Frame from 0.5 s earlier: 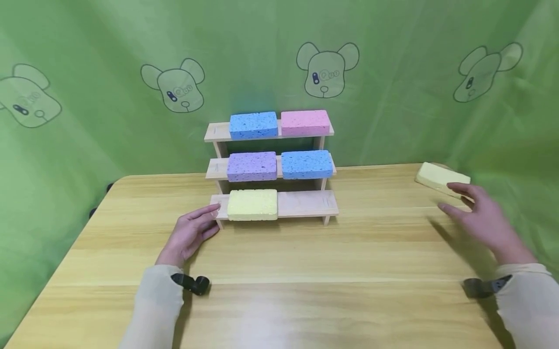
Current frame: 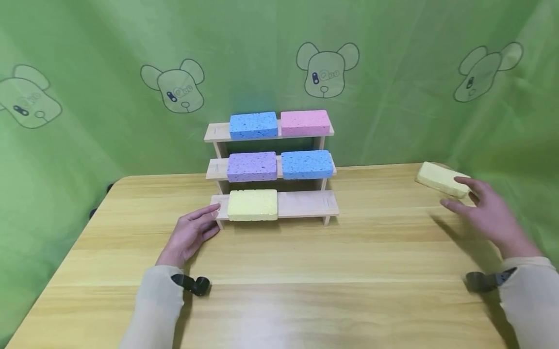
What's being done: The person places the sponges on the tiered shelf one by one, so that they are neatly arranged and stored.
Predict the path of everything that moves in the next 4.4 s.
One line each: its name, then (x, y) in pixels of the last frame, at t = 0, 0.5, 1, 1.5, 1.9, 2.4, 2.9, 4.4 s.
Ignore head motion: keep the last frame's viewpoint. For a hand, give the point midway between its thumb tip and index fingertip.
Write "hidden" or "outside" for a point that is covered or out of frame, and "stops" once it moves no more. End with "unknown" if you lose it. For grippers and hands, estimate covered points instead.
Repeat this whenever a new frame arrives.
pale yellow sponge: (444, 179) (444, 179) (444, 179) (445, 179) (442, 180) (440, 179) (441, 182) (404, 190)
right hand: (459, 186) (469, 181) (470, 180) (468, 182) (468, 185) (465, 185) (465, 186) (433, 190)

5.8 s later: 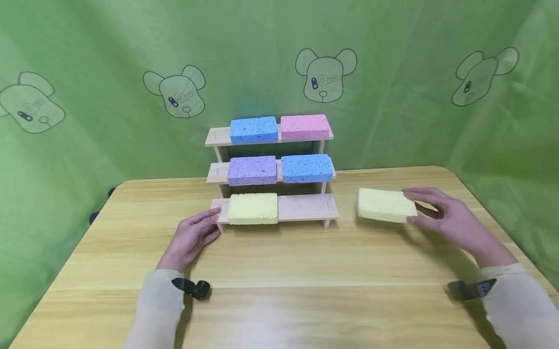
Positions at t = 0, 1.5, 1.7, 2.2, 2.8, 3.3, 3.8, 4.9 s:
pale yellow sponge: (386, 206) (372, 206) (367, 207) (356, 208) (343, 211) (327, 210) (319, 209) hidden
right hand: (417, 205) (405, 206) (400, 207) (389, 208) (375, 210) (359, 209) (351, 208) unknown

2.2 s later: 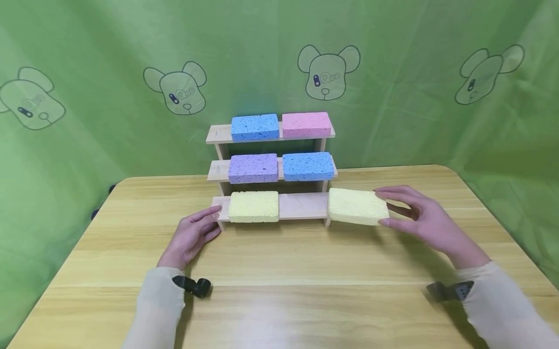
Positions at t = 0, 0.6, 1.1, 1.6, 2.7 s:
pale yellow sponge: (357, 207) (344, 210) (329, 209) (321, 208) hidden
right hand: (390, 207) (377, 209) (360, 208) (352, 207) unknown

